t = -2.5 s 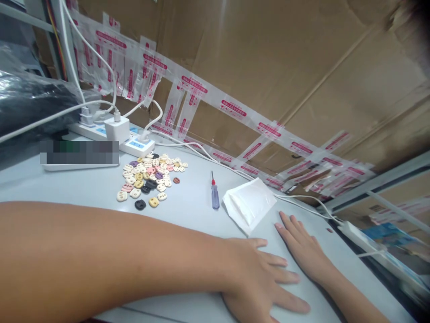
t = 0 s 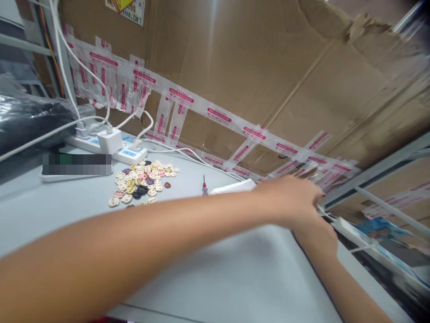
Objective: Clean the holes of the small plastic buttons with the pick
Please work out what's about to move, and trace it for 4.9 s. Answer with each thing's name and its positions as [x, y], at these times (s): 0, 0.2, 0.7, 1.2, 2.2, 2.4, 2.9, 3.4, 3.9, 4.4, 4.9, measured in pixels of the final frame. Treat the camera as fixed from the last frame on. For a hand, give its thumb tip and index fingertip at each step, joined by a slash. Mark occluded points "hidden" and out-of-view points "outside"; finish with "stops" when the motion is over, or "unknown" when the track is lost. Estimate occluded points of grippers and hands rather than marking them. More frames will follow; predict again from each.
metal pick with red collar: [204, 183] [204, 183] [204, 182] [198, 180] [187, 169] [188, 170] [188, 174] [197, 179] [211, 154] [213, 164] [214, 164]
translucent purple pick handle: [205, 191] [205, 191] [203, 189] [203, 189] [203, 189] [208, 190] [210, 185] [209, 187] [195, 214] [195, 206] hidden
left hand: [302, 216]/[310, 216] [206, 164]/[210, 167] [167, 185]/[173, 190] [168, 184]/[170, 187] [187, 187]/[194, 191] [186, 188]/[191, 196] [184, 172]/[181, 178] [191, 182]/[182, 187] [209, 173]/[202, 179] [204, 180]/[201, 183] [207, 182]/[204, 185]
right hand: [299, 214]/[298, 210] [291, 207]/[284, 197] [203, 190]/[207, 195] [204, 189]/[209, 199] [202, 191]/[200, 193] [207, 191]/[206, 196] [209, 186]/[205, 188] [203, 186]/[203, 186] [195, 187]/[192, 194] [195, 188]/[192, 192] [197, 187]/[193, 188]

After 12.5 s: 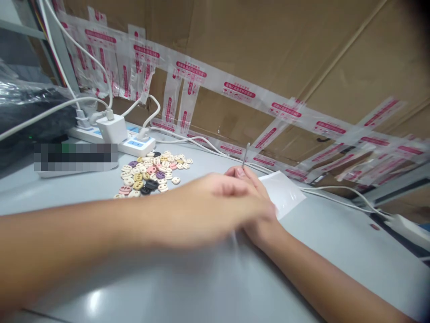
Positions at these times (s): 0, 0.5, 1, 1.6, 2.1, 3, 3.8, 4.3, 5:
metal pick with red collar: [245, 157] [246, 157] [228, 164] [224, 168] [222, 169] [217, 177] stops
small reddish-brown button: hidden hidden [213, 176] [215, 166] [216, 158] hidden hidden hidden hidden
left hand: [265, 217]/[260, 230] [204, 185]/[217, 180] [222, 183]/[220, 164] [217, 169]/[218, 152] [214, 159]/[222, 155] [211, 169]/[216, 171] [215, 170]/[216, 170] [214, 171]/[214, 172] [212, 172]/[215, 173]
right hand: [233, 167]/[228, 182] [235, 167]/[228, 178] [228, 173]/[221, 185] [226, 178]/[220, 189] [225, 180]/[220, 193] [222, 188]/[227, 204] [222, 187]/[229, 204] [223, 188]/[230, 203] [224, 189]/[233, 203]

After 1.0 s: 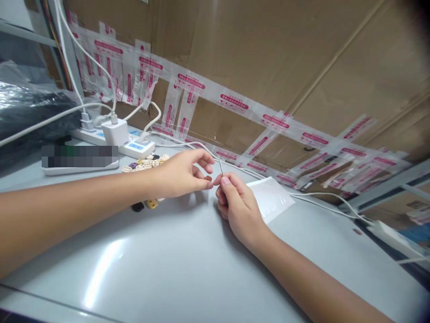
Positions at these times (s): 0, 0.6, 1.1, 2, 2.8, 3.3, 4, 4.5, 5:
metal pick with red collar: [222, 169] [219, 172] [217, 173] [212, 180] [214, 180] [212, 181] [213, 181] [212, 181] [232, 182]
small reddish-brown button: [208, 179] [210, 170] [211, 163] hidden hidden hidden hidden hidden hidden
left hand: [216, 186]/[215, 168] [212, 172]/[213, 157] [209, 164]/[217, 160] [207, 172]/[211, 175] [210, 173]/[211, 173] [209, 175]/[209, 176] [208, 176]/[210, 177] [202, 177]/[206, 176] [213, 183]/[221, 183]
right hand: [222, 177]/[215, 187] [220, 181]/[214, 191] [219, 183]/[214, 195] [216, 190]/[221, 205] [216, 189]/[222, 205] [217, 191]/[223, 205] [218, 191]/[226, 205] [218, 193]/[226, 206] [214, 184]/[216, 191]

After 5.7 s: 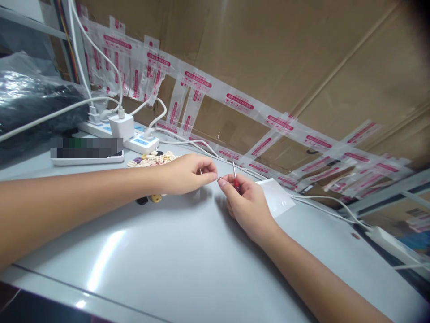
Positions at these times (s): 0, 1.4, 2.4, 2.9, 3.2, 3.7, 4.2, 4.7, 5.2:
metal pick with red collar: [235, 179] [235, 180] [235, 180] [236, 178] [240, 178] stops
small reddish-brown button: [219, 179] [218, 180] [218, 180] [221, 180] [222, 178] [212, 171] [219, 175] [220, 179] [221, 178]
left hand: [217, 179]/[214, 183] [215, 184]/[211, 188] [218, 181]/[211, 187] [218, 181]/[215, 186] [220, 179]/[215, 183] [214, 172]/[220, 171] [218, 174]/[221, 174] [221, 181]/[224, 179] [220, 182]/[226, 177]

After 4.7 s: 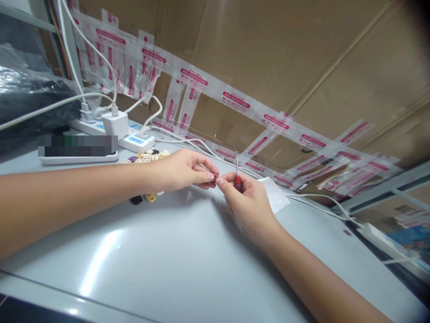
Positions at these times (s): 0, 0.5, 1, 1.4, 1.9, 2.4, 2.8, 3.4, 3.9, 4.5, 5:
metal pick with red collar: [237, 178] [237, 176] [235, 178] [231, 180] [225, 179] [223, 181] stops
left hand: [216, 180]/[219, 178] [215, 180]/[222, 175] [213, 187]/[217, 186] [213, 187]/[211, 189] [207, 189]/[206, 189] [207, 193]/[206, 192] stops
right hand: [215, 178]/[220, 188] [216, 174]/[222, 184] [213, 180]/[220, 186] [210, 183]/[218, 190] [206, 182]/[213, 189] [204, 186]/[212, 192] stops

